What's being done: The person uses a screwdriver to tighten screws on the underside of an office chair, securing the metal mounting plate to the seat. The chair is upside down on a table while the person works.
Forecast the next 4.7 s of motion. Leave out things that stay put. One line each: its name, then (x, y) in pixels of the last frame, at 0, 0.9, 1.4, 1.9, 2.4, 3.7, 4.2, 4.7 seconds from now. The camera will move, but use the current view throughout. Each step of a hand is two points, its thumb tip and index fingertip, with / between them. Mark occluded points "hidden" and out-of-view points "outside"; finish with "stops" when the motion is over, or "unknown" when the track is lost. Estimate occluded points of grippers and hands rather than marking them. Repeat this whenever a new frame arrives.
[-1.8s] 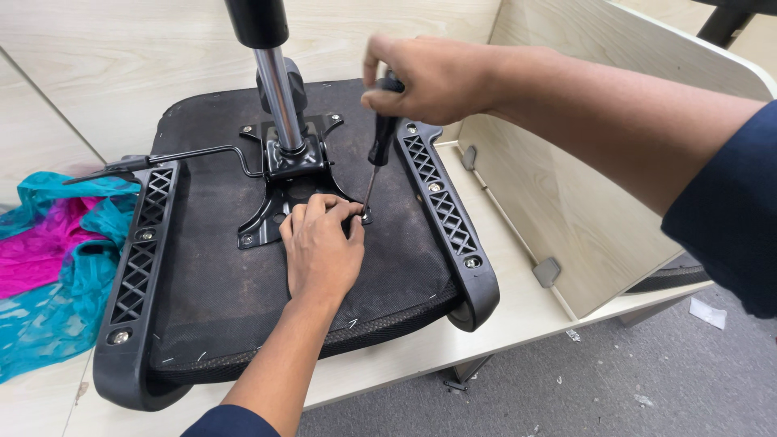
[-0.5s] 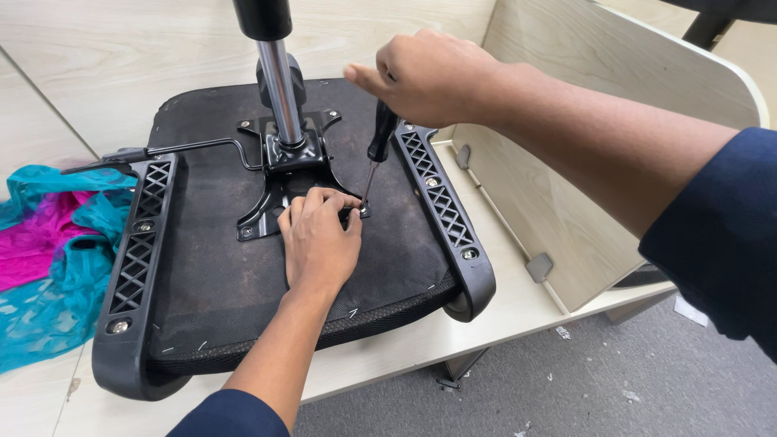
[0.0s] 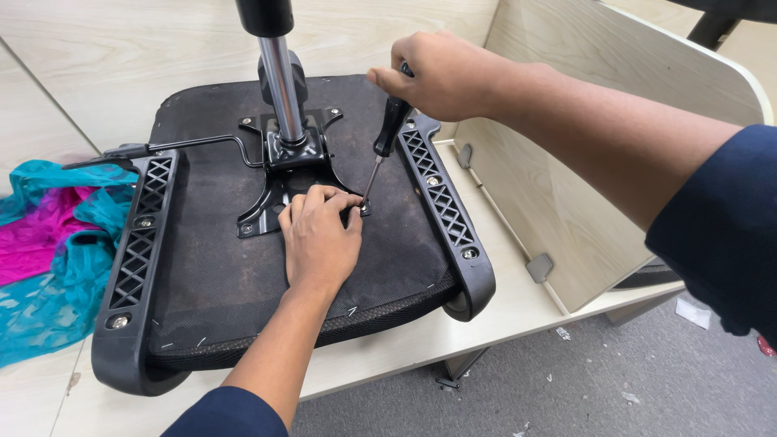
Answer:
black-handled screwdriver: (387, 134) (380, 140) (382, 141) (391, 138) (393, 136) (371, 140) (384, 137) (384, 137)
right hand: (373, 77)/(406, 79) (364, 81)/(390, 97) (371, 97)/(384, 72) (375, 78)/(402, 79) (382, 71)/(405, 85) (351, 80)/(396, 106) (361, 80)/(393, 95) (371, 79)/(390, 78)

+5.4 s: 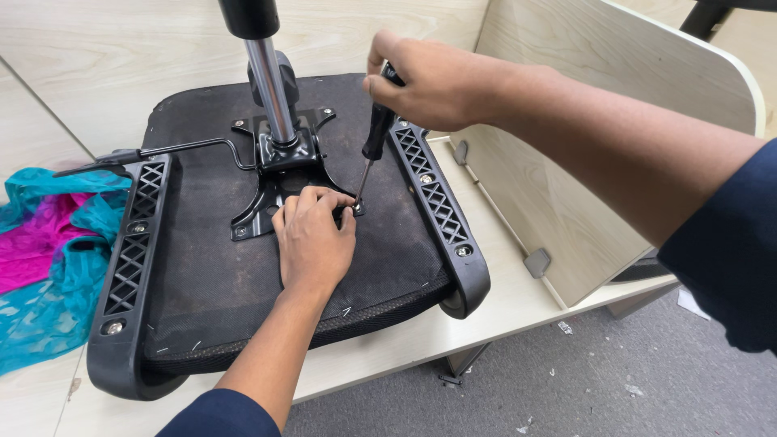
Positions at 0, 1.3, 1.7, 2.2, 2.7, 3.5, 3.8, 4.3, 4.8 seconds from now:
right hand: (366, 82)/(381, 75) (356, 83)/(373, 82) (374, 88)/(405, 99) (347, 76)/(382, 92) (359, 78)/(388, 85) (360, 70)/(387, 76) (365, 84)/(379, 73) (362, 84)/(379, 79) (356, 87)/(367, 79)

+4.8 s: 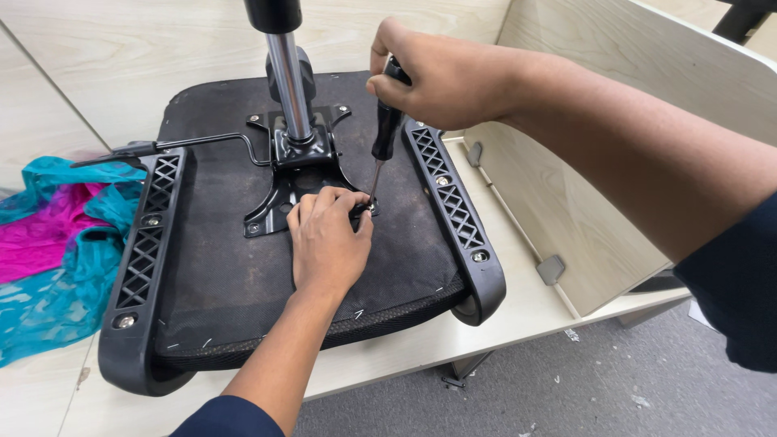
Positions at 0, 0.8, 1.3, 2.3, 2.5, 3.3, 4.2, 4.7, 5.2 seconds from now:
right hand: (378, 86)/(388, 79) (385, 78)/(414, 83) (391, 76)/(416, 77) (377, 70)/(398, 79) (374, 70)/(389, 75) (377, 80)/(392, 78) (387, 88)/(405, 77) (398, 87)/(413, 73) (394, 84)/(405, 72)

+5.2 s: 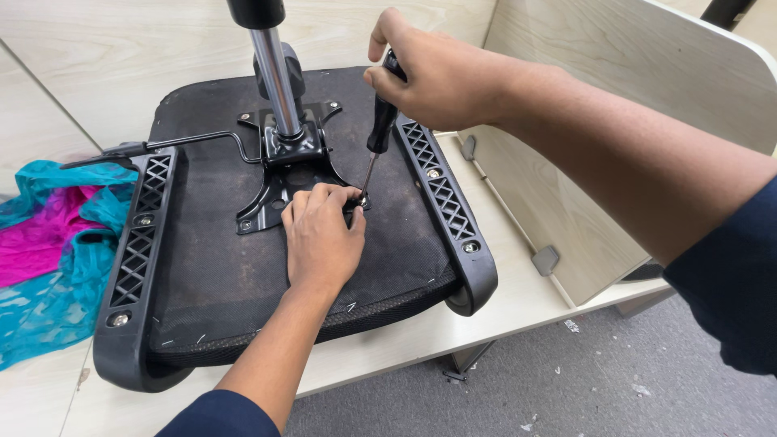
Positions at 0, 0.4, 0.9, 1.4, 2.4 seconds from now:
right hand: (381, 77)/(391, 64) (378, 78)/(378, 52) (363, 71)/(365, 55) (358, 70)/(366, 65) (356, 57)/(367, 61)

